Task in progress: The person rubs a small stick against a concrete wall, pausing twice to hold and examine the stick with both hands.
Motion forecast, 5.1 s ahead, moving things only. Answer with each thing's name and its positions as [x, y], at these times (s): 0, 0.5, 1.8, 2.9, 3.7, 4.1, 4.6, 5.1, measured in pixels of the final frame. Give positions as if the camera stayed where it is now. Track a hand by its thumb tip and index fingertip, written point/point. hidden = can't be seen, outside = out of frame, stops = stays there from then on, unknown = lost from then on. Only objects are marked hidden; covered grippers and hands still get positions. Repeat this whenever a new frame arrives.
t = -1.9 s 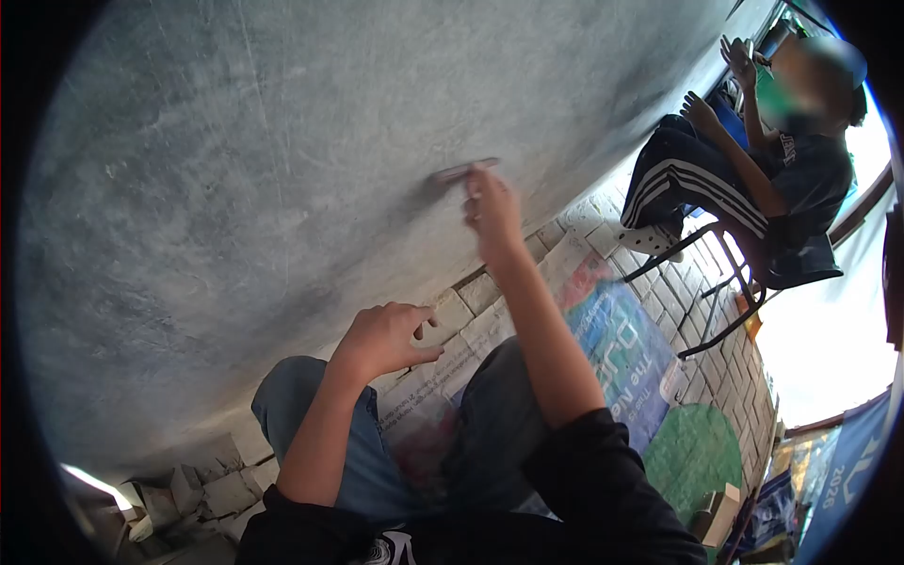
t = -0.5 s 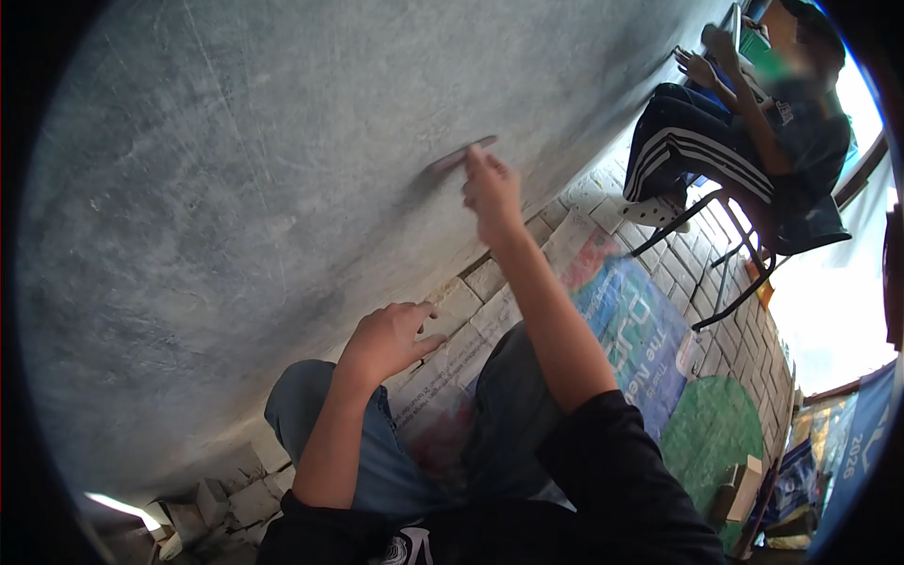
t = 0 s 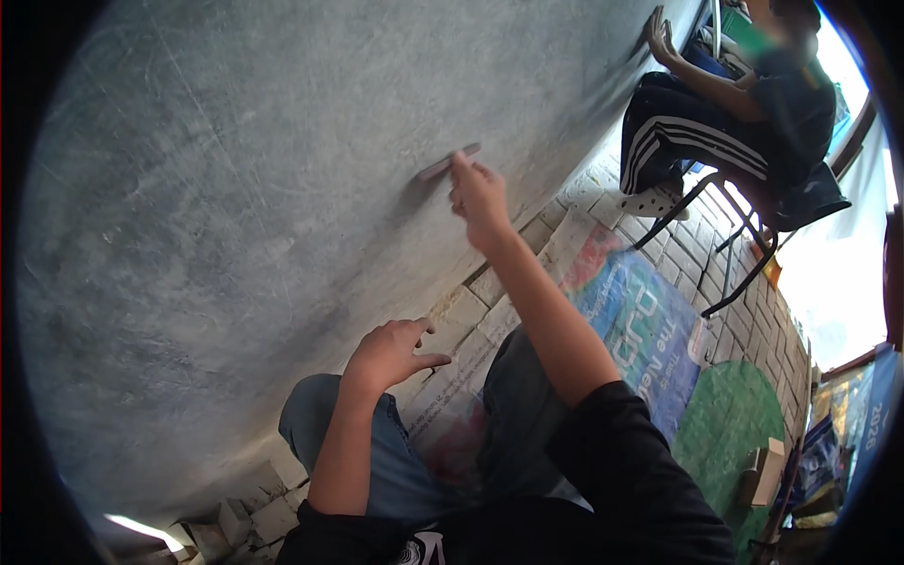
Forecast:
small dark brown stick: [449, 161] [448, 160] [429, 170] [465, 156] [453, 166] [464, 163] [466, 154] [470, 132]
right hand: [457, 155]/[453, 176] [456, 152]/[451, 169] [433, 164]/[431, 184] [462, 150]/[456, 168] [465, 159]/[458, 176] [463, 160]/[458, 176] [466, 152]/[457, 169] [478, 126]/[470, 144]

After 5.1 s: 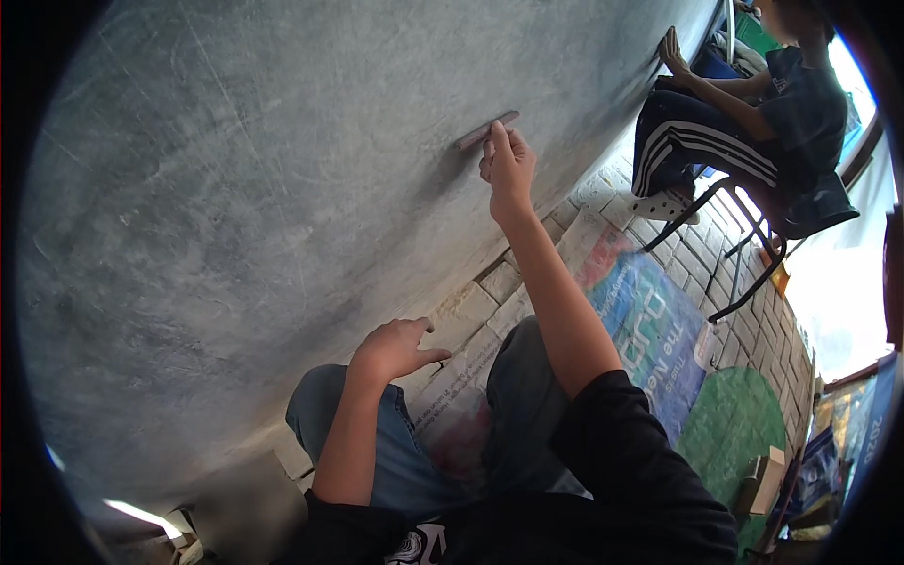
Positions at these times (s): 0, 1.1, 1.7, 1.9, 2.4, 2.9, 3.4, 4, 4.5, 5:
small dark brown stick: [489, 130] [491, 161] [467, 166] [492, 159] [493, 162] [488, 161] [463, 163] [466, 162] [497, 167] [447, 247]
left hand: [449, 358]/[424, 333] [454, 365]/[431, 337] [454, 364]/[432, 335] [454, 363]/[431, 333] [453, 362]/[429, 336] [452, 361]/[429, 334] [453, 363]/[428, 336] [455, 353]/[436, 326] [442, 345]/[428, 323] [425, 295]/[422, 274]
right hand: [497, 124]/[488, 141] [481, 157]/[476, 172] [483, 155]/[481, 172] [491, 155]/[487, 173] [490, 157]/[485, 172] [484, 157]/[474, 171] [466, 163]/[457, 178] [472, 159]/[465, 172] [508, 160]/[508, 172] [448, 222]/[452, 239]

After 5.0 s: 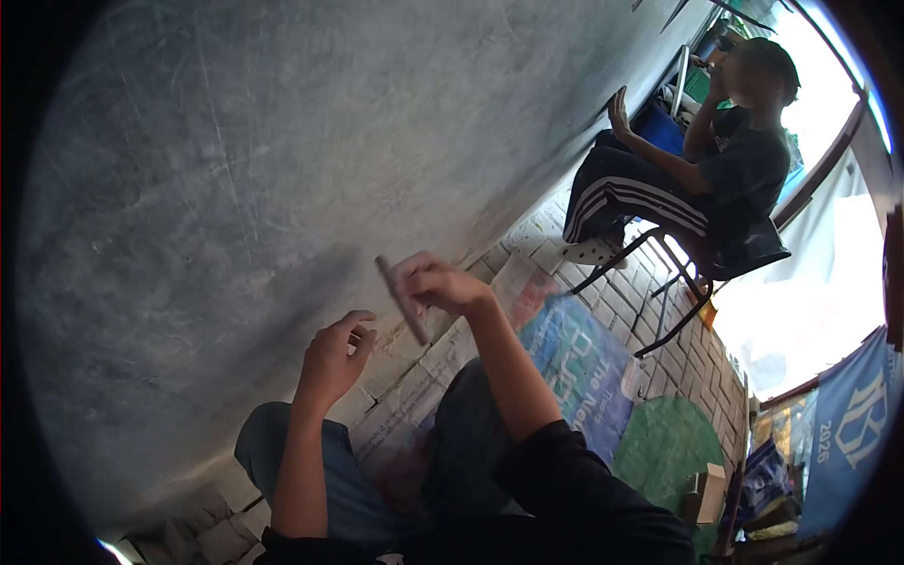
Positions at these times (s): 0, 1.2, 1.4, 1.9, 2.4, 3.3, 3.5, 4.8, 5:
small dark brown stick: [401, 299] [376, 337] [376, 331] [446, 213] [430, 209] [414, 218] [429, 217] [405, 231] [414, 238]
left hand: [376, 341]/[372, 320] [378, 336]/[352, 278] [382, 332]/[352, 277] [389, 334]/[352, 276] [404, 336]/[372, 276] [405, 347]/[397, 301] [407, 347]/[399, 303] [384, 335]/[384, 332] [383, 337]/[383, 334]
right hand: [404, 277]/[405, 292] [383, 351]/[386, 351] [389, 343]/[389, 341] [438, 221]/[429, 223] [422, 213]/[424, 221] [410, 223]/[410, 232] [419, 220]/[420, 230] [405, 237]/[400, 243] [408, 237]/[402, 244]

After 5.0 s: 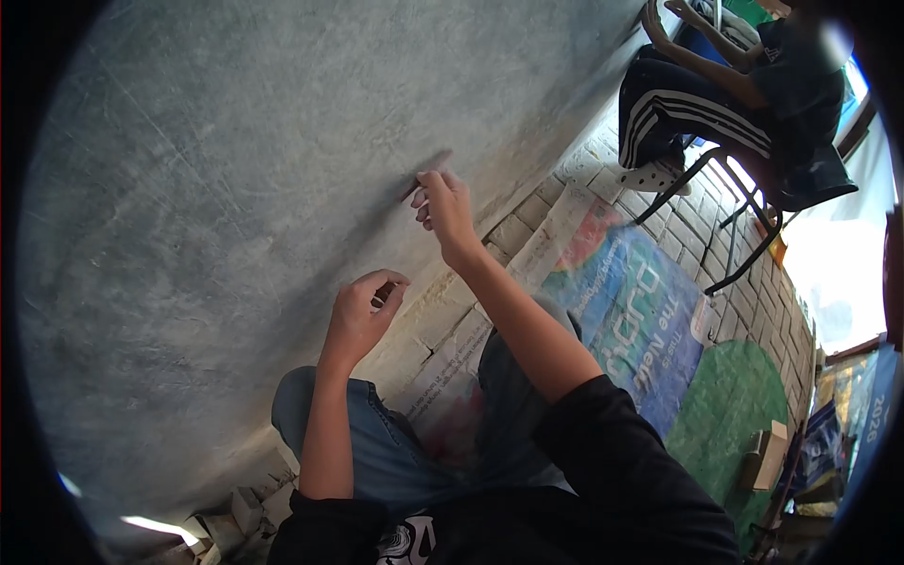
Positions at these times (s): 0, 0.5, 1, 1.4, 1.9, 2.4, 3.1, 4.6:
small dark brown stick: [425, 175] [432, 174] [426, 187] [430, 174] [419, 165] [422, 160] [457, 136] [455, 132]
left hand: [402, 288]/[403, 284] [403, 292]/[403, 285] [401, 296]/[402, 284] [398, 295]/[399, 285] [399, 301]/[399, 290] [400, 302]/[397, 294] [397, 307]/[394, 301] [403, 311]/[398, 302]
right hand: [417, 175]/[413, 185] [427, 173]/[422, 183] [432, 171]/[423, 182] [429, 176]/[427, 189] [420, 163]/[423, 177] [426, 157]/[429, 171] [436, 149]/[434, 163] [447, 145]/[456, 153]

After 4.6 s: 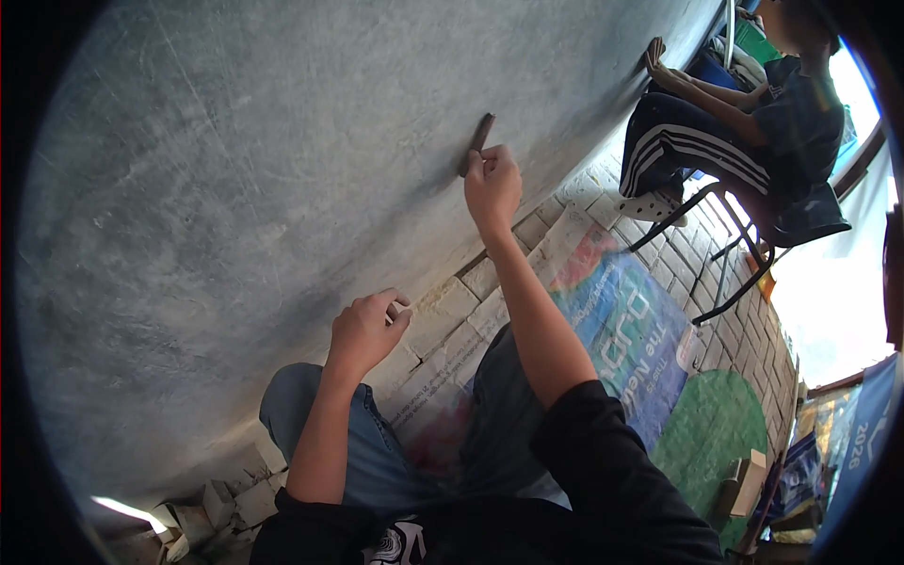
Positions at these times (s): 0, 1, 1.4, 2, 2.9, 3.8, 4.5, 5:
small dark brown stick: [476, 144] [465, 146] [447, 151] [446, 151] [466, 159] [479, 156] [510, 137] [503, 132]
right hand: [467, 156]/[475, 165] [461, 162]/[467, 164] [455, 164]/[460, 166] [460, 160]/[465, 162] [457, 170]/[464, 176] [477, 156]/[476, 165] [507, 143]/[510, 146] [504, 142]/[510, 136]

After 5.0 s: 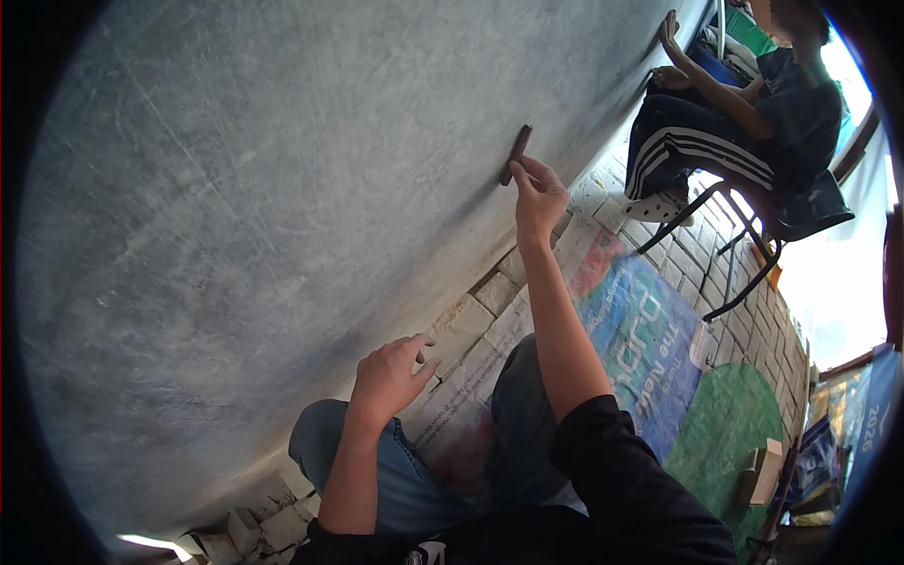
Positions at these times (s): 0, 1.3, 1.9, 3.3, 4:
left hand: [435, 363]/[427, 346] [434, 374]/[425, 351] [438, 364]/[431, 346] [462, 374]/[451, 349] [458, 381]/[447, 354]

